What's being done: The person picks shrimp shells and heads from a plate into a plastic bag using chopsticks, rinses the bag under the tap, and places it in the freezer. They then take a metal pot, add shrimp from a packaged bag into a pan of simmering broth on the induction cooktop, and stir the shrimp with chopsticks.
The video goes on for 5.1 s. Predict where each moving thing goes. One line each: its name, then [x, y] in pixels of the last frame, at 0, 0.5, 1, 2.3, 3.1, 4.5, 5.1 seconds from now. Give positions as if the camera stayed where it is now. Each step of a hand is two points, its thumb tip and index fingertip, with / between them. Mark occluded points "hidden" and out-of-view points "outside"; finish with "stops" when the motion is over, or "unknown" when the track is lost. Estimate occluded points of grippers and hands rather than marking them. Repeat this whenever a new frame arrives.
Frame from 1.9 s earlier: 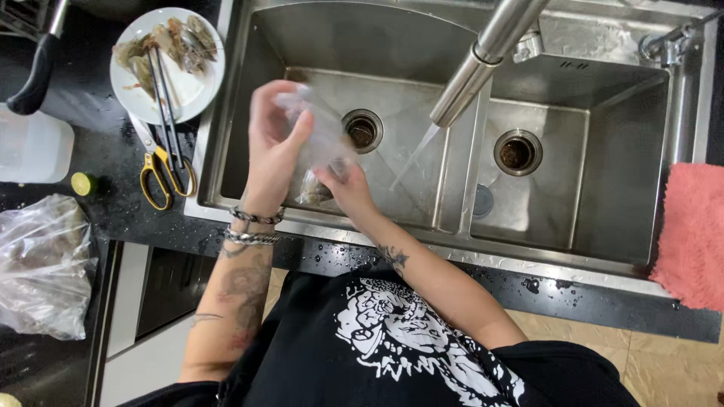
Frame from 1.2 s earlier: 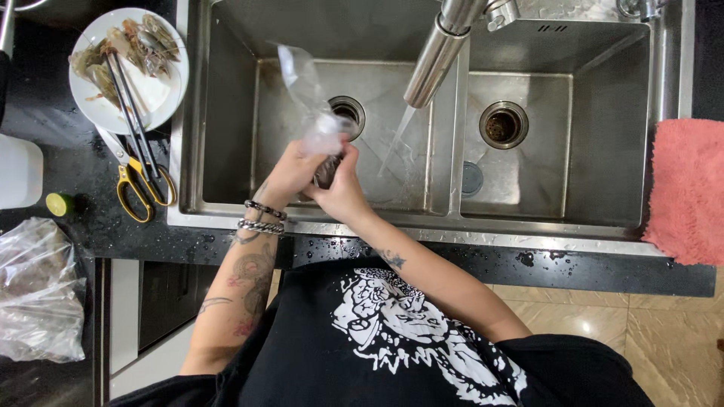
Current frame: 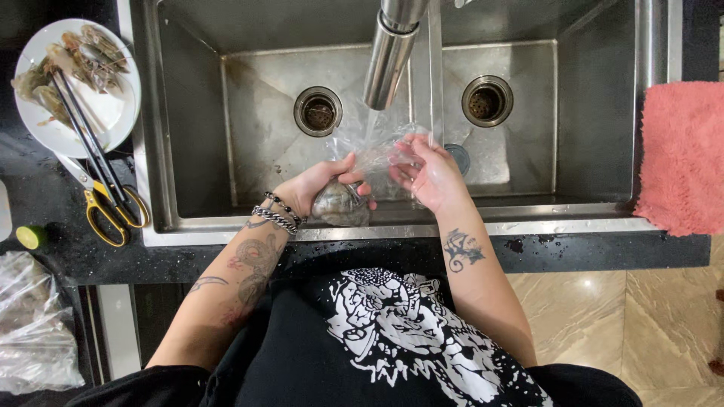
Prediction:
small clear plastic bag of shrimp shells: [343, 187] [333, 169] [338, 182] [382, 172] [393, 183] [390, 170] [324, 203]
chrome faucet handle: [463, 25] [463, 25] [463, 25] [463, 25] [463, 25] [463, 25] outside
left hand: [353, 151]/[341, 179] [331, 130]/[337, 155] [342, 142]/[342, 168] [381, 144]/[387, 157] [393, 139]/[395, 158] [393, 162]/[412, 166] [308, 189]/[331, 189]
right hand: [415, 141]/[410, 137] [365, 135]/[382, 119] [359, 143]/[356, 151] [378, 190]/[385, 176] [420, 202]/[433, 182] [480, 92]/[494, 64] outside/[455, 3]

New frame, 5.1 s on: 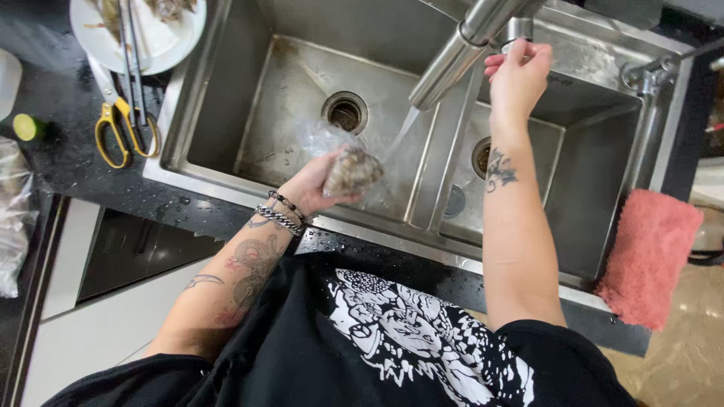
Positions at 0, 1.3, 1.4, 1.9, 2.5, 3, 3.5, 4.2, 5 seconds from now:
small clear plastic bag of shrimp shells: [351, 166] [298, 181] [301, 181] [298, 179] [305, 185] [366, 166] [352, 172] [336, 187] [265, 227]
chrome faucet handle: [518, 33] hidden hidden [506, 65] stops
left hand: [343, 149]/[360, 157] [329, 170]/[317, 188] [329, 171]/[321, 188] [309, 171]/[315, 171] [318, 168]/[294, 118] [358, 135]/[372, 133] [359, 158]/[371, 146] [325, 180]/[335, 162] [265, 200]/[255, 205]
right hand: [521, 33]/[516, 44] [328, 160]/[331, 154] [336, 164]/[337, 157] [330, 176]/[338, 179] [318, 155]/[318, 158] [340, 123]/[321, 128] [365, 167]/[370, 162] [352, 162]/[350, 154] [265, 216]/[267, 196]

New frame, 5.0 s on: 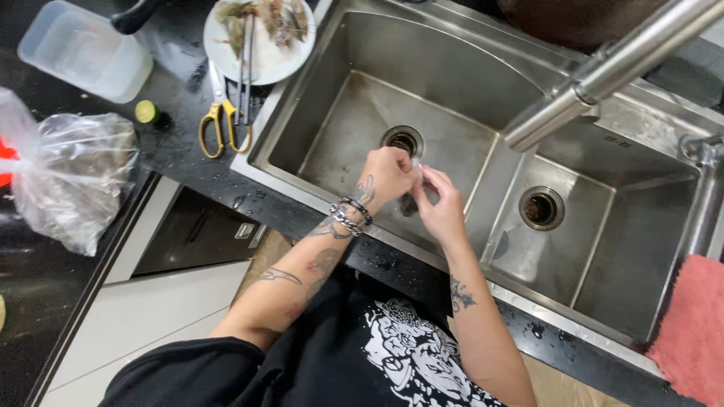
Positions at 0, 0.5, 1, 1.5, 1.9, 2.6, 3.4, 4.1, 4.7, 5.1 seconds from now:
small clear plastic bag of shrimp shells: [409, 194] [402, 197] [421, 158] [408, 201] [393, 226] [407, 207] [448, 160] [429, 170] [450, 178] [455, 193]
left hand: [415, 171]/[405, 174] [395, 184]/[395, 187] [419, 155]/[412, 155] [410, 177]/[404, 167] [398, 202]/[400, 194] [414, 193]/[410, 185] [465, 158]/[469, 137] [440, 146]/[443, 146] [464, 162]/[469, 147] [473, 174]/[464, 172]
right hand: [414, 184]/[419, 166] [392, 195]/[393, 183] [422, 155]/[423, 151] [421, 181]/[415, 178] [412, 216]/[401, 202] [423, 195]/[423, 186] [472, 147]/[460, 145] [454, 162]/[440, 155] [475, 161]/[460, 162] [480, 164]/[469, 168]

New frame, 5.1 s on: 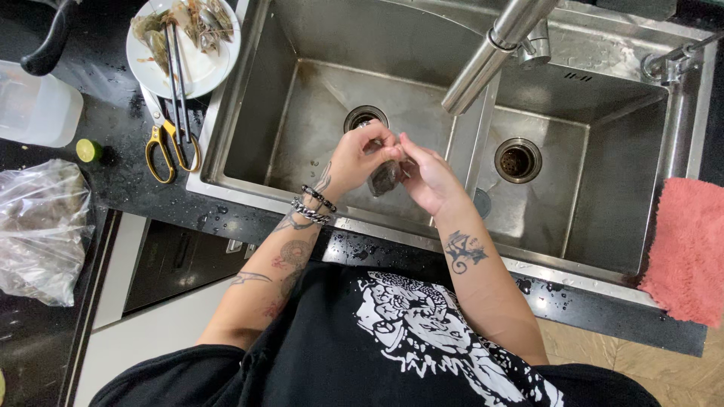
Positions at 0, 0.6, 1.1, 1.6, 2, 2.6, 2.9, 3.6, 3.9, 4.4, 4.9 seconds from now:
small clear plastic bag of shrimp shells: [387, 173] [389, 167] [384, 153] [385, 149] [383, 165] [388, 161] [389, 162] [401, 147] [397, 151] [389, 149] [393, 154]
left hand: [398, 151]/[390, 150] [396, 138]/[392, 132] [395, 151]/[397, 134] [394, 144]/[395, 134] [388, 147]/[392, 141] [400, 149]/[395, 142] [393, 145]/[390, 146] [385, 133]/[380, 134] [378, 128]/[376, 130] [388, 125]/[380, 121] [389, 133]/[381, 128]
right hand: [406, 138]/[397, 144] [409, 137]/[397, 146] [418, 132]/[405, 139] [418, 133]/[404, 140] [414, 137]/[396, 148] [415, 143]/[403, 147] [415, 145]/[404, 149] [426, 146]/[431, 129] [431, 143]/[437, 129] [410, 146]/[433, 117] [380, 155]/[385, 142]

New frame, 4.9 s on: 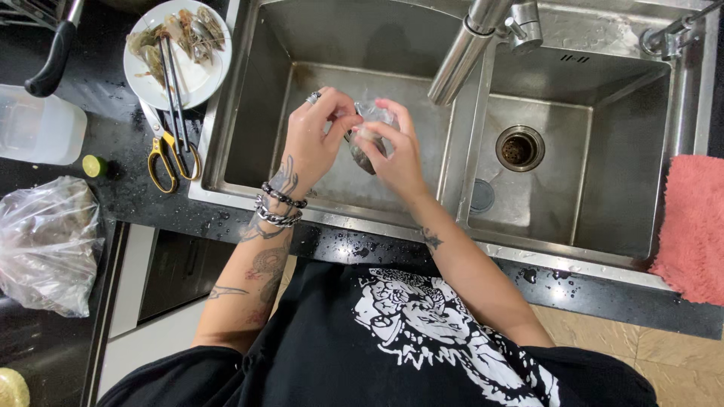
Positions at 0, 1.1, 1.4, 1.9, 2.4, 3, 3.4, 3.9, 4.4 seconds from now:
small clear plastic bag of shrimp shells: [366, 138] [324, 156] [309, 145] [315, 164] [259, 209] outside outside outside outside
large knotted plastic bag of shrimp: [47, 243] [47, 243] [47, 243] [47, 243] [47, 243] [47, 243] [47, 243] [70, 219] [60, 158]
left hand: [357, 116]/[348, 111] [283, 110]/[282, 114] [254, 106]/[255, 111] [261, 137]/[261, 139] [249, 184]/[239, 183] outside outside outside outside
right hand: [356, 141]/[360, 128] [339, 150]/[352, 143] [340, 155]/[353, 165] [355, 166]/[360, 176] [252, 174]/[259, 161] outside outside outside outside

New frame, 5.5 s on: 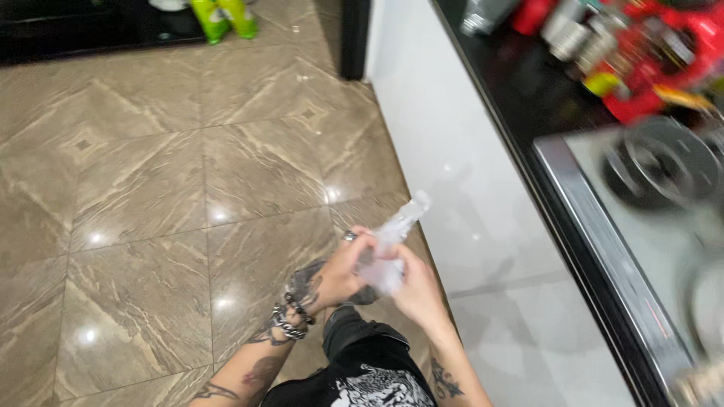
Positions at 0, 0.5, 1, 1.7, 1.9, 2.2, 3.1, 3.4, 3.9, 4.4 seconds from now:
small clear plastic bag of shrimp shells: [379, 260] [249, 41] outside outside outside outside outside outside outside outside
large knotted plastic bag of shrimp: [334, 283] [255, 143] [222, 82] outside outside outside outside outside outside outside
black freezer door: hidden [365, 6] [365, 6] outside outside outside outside stops
left hand: [380, 271]/[377, 247] [244, 48]/[247, 41] outside outside outside outside outside outside outside outside
right hand: [377, 270]/[380, 260] [286, 31]/[281, 35] [301, 14]/[299, 21] outside outside outside outside outside outside outside

